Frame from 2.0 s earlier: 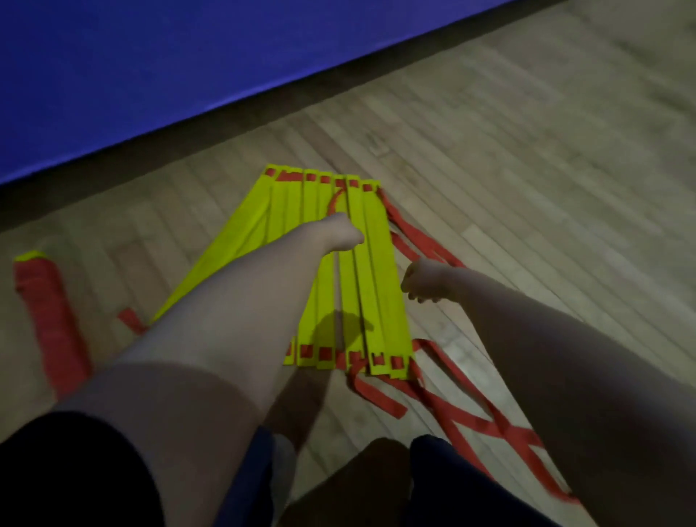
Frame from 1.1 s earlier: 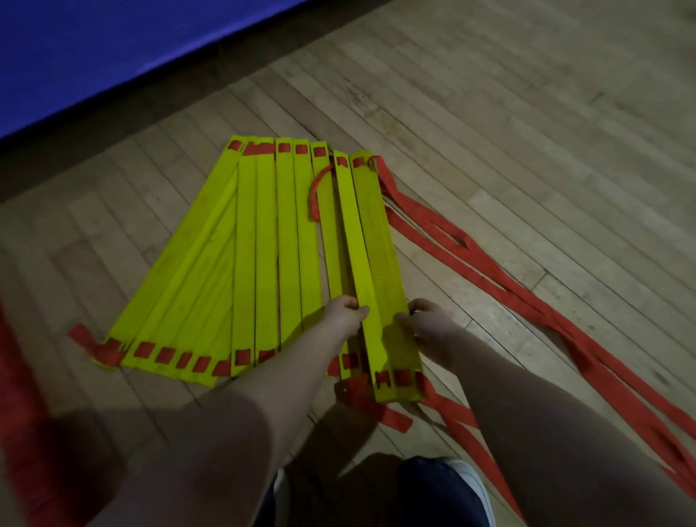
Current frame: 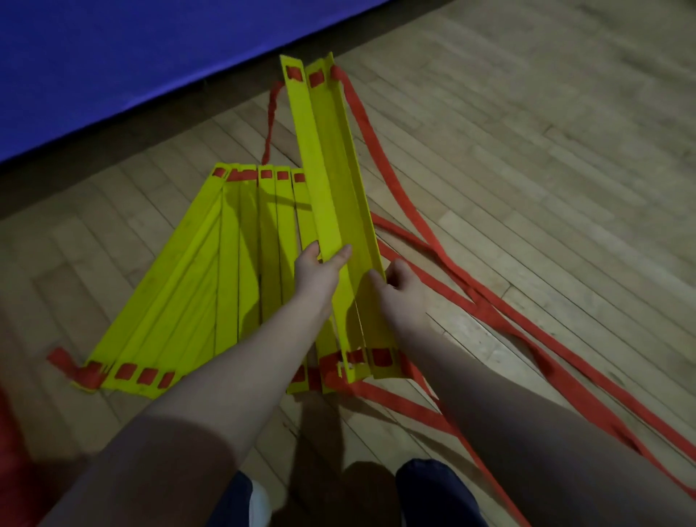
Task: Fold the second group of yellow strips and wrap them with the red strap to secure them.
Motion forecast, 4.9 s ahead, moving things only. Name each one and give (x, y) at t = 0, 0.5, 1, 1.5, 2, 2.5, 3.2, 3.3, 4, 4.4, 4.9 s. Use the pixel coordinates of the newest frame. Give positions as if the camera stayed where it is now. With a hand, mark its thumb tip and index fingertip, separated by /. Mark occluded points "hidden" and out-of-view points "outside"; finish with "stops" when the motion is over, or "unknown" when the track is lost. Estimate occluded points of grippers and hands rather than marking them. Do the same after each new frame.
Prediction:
bundle of yellow strips: (343, 223) (340, 233) (337, 250) (334, 252) (333, 257) (314, 212) (309, 200) (307, 201) (278, 225) (294, 267) (322, 294)
long red strap: (478, 459) (478, 459) (478, 459) (478, 459) (478, 459) (478, 459) (402, 393) (397, 372) (379, 368) (391, 336) (389, 294)
left hand: (358, 236)/(326, 243) (351, 232)/(329, 234) (349, 243)/(352, 253) (355, 247)/(325, 256) (340, 253)/(358, 268) (328, 195)/(333, 212) (319, 185)/(314, 190) (319, 190)/(312, 195) (277, 195)/(268, 216) (301, 219)/(298, 244) (356, 245)/(353, 277)
right hand: (370, 271)/(387, 282) (372, 271)/(368, 285) (356, 278)/(349, 308) (348, 302)/(361, 300) (335, 303)/(349, 281) (327, 313)/(331, 290) (370, 410)/(373, 399) (367, 400)/(372, 387) (348, 381)/(359, 367) (368, 356)/(378, 345) (357, 309)/(378, 296)

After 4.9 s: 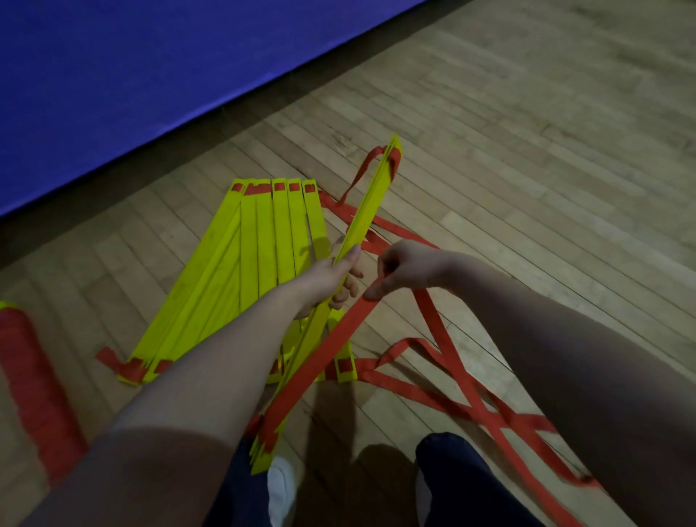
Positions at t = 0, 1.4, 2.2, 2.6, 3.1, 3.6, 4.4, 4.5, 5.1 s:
bundle of yellow strips: (333, 288) (324, 320) (287, 299) (303, 298) (308, 309) (308, 303) (298, 309) (298, 310) (289, 278)
long red strap: (389, 283) (400, 249) (398, 242) (407, 228) (412, 233) (410, 222) (394, 225) (394, 221) (415, 171)
left hand: (360, 243)/(360, 272) (372, 301)/(368, 301) (335, 253)/(326, 260) (371, 242)/(347, 284) (382, 246)/(377, 248) (371, 216)/(368, 238) (360, 207)/(352, 222) (359, 206)/(349, 219) (366, 150)/(377, 179)
right hand: (364, 298)/(382, 287) (373, 259)/(386, 240) (375, 255)/(381, 247) (383, 227)/(397, 234) (384, 215)/(399, 219) (384, 238)/(388, 203) (399, 220)/(385, 208) (396, 213)/(379, 188) (391, 163)/(375, 148)

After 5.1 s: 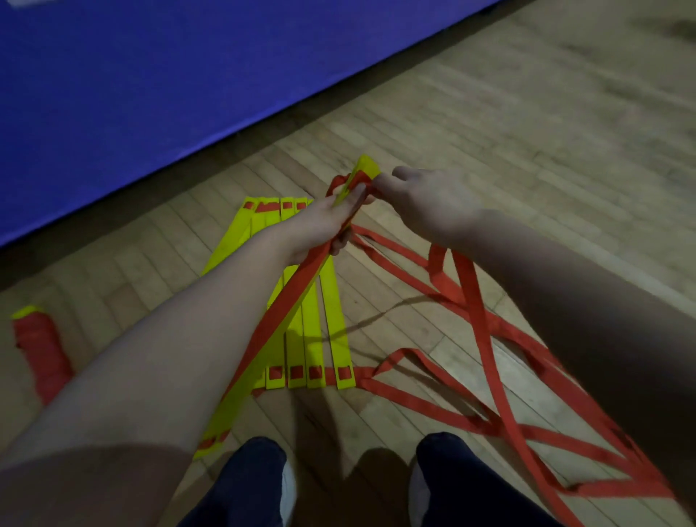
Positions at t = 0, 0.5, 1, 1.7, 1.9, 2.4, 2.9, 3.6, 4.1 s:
bundle of yellow strips: (296, 288) (290, 256) (312, 426) (380, 340) (382, 267) (320, 268) (302, 283) (296, 288) (327, 352)
long red strap: (402, 201) outside (470, 119) (474, 147) (513, 95) (500, 74) (524, 110) (499, 103) (486, 127)
left hand: (364, 181)/(374, 204) outside/(391, 42) unknown
right hand: (386, 192)/(372, 179) outside outside/(385, 90) (360, 22)/(395, 103) outside/(475, 21) (469, 39)/(543, 39) outside/(509, 163) (476, 93)/(465, 141) (473, 114)/(417, 56)

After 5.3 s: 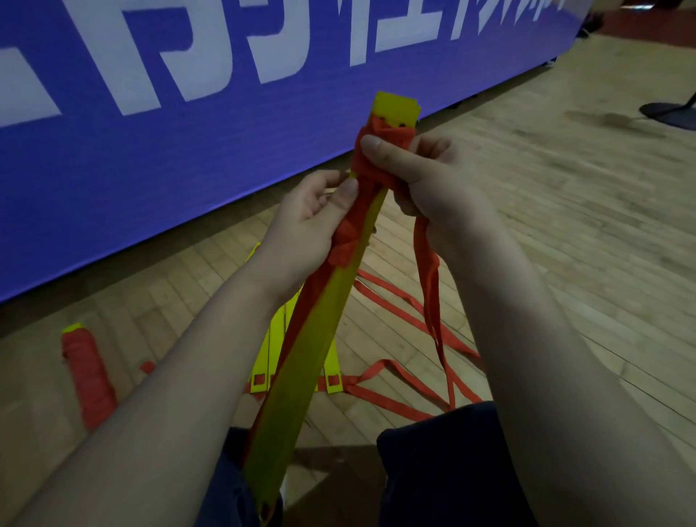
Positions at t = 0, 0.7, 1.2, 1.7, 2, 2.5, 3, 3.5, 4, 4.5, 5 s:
bundle of yellow strips: (329, 288) (310, 261) (320, 269) (345, 272) (359, 224) (312, 232) (294, 221) (289, 216) (303, 219) (323, 250) (341, 256)
long red strap: (391, 168) (376, 169) (372, 169) (382, 182) (381, 173) (373, 169) (375, 183) (373, 174) (367, 175) (371, 175) (383, 178)
left hand: (354, 179)/(362, 180) (311, 155)/(334, 171) (328, 186)/(341, 197) (340, 197)/(366, 209) (339, 176)/(351, 182) (320, 171)/(334, 178) (306, 165)/(316, 175) (294, 165)/(308, 171) (296, 167)/(323, 165) (369, 194)/(355, 192) (348, 185)/(367, 184)
right hand: (362, 144)/(378, 159) (371, 171)/(363, 200) (363, 166)/(361, 169) (372, 178)/(370, 184) (370, 159)/(364, 158) (364, 171)/(363, 174) (383, 153)/(363, 191) (377, 163)/(397, 186) (372, 176)/(360, 190) (362, 168)/(355, 160) (381, 168)/(361, 162)

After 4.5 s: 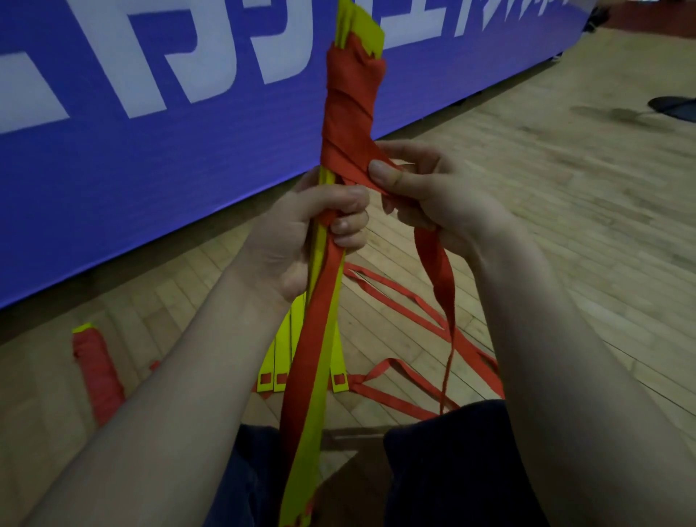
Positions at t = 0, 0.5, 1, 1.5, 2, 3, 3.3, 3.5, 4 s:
bundle of yellow strips: (328, 250) (346, 256) (365, 248) (358, 224) (317, 221) (335, 236) (365, 195) (361, 196) (321, 187)
long red strap: (376, 174) (388, 177) (394, 174) (384, 169) (368, 180) (370, 192) (386, 173) (385, 172) (370, 187)
left hand: (374, 194)/(360, 192) (353, 185)/(372, 183) (359, 187)/(378, 186) (355, 161)/(380, 196) (323, 143)/(344, 196) (339, 175)/(370, 193) (327, 142)/(358, 181) (359, 156)/(382, 176) (326, 142)/(327, 164)
right hand: (367, 167)/(360, 160) (386, 167)/(366, 162) (373, 158)/(375, 163) (354, 150)/(359, 154) (352, 190)/(368, 193) (354, 189)/(349, 196) (369, 167)/(371, 166) (360, 155)/(367, 170) (365, 200)/(367, 203)

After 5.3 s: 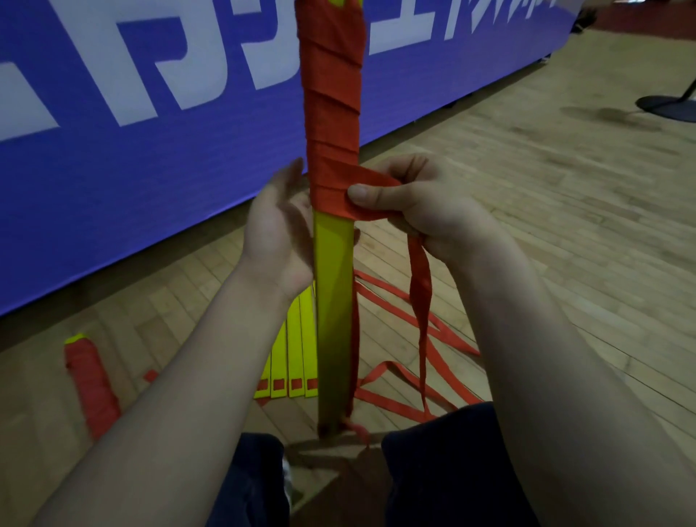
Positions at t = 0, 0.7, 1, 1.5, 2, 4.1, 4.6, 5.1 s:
bundle of yellow strips: (334, 206) (330, 182) (328, 178) (313, 176) (328, 190) hidden (314, 224) (318, 210)
long red strap: (368, 193) (363, 173) (369, 155) (364, 172) (366, 164) (333, 208) stops
left hand: (311, 161)/(345, 177) (352, 203)/(329, 140) (350, 203)/(308, 124) (333, 194)/(290, 122) (344, 191)/(329, 165) unknown
right hand: (352, 197)/(352, 191) (345, 162)/(351, 172) (360, 141)/(356, 155) (360, 154)/(353, 200) (366, 164)/(357, 180) (321, 197)/(339, 206) (318, 197)/(337, 200) (323, 194)/(343, 225)

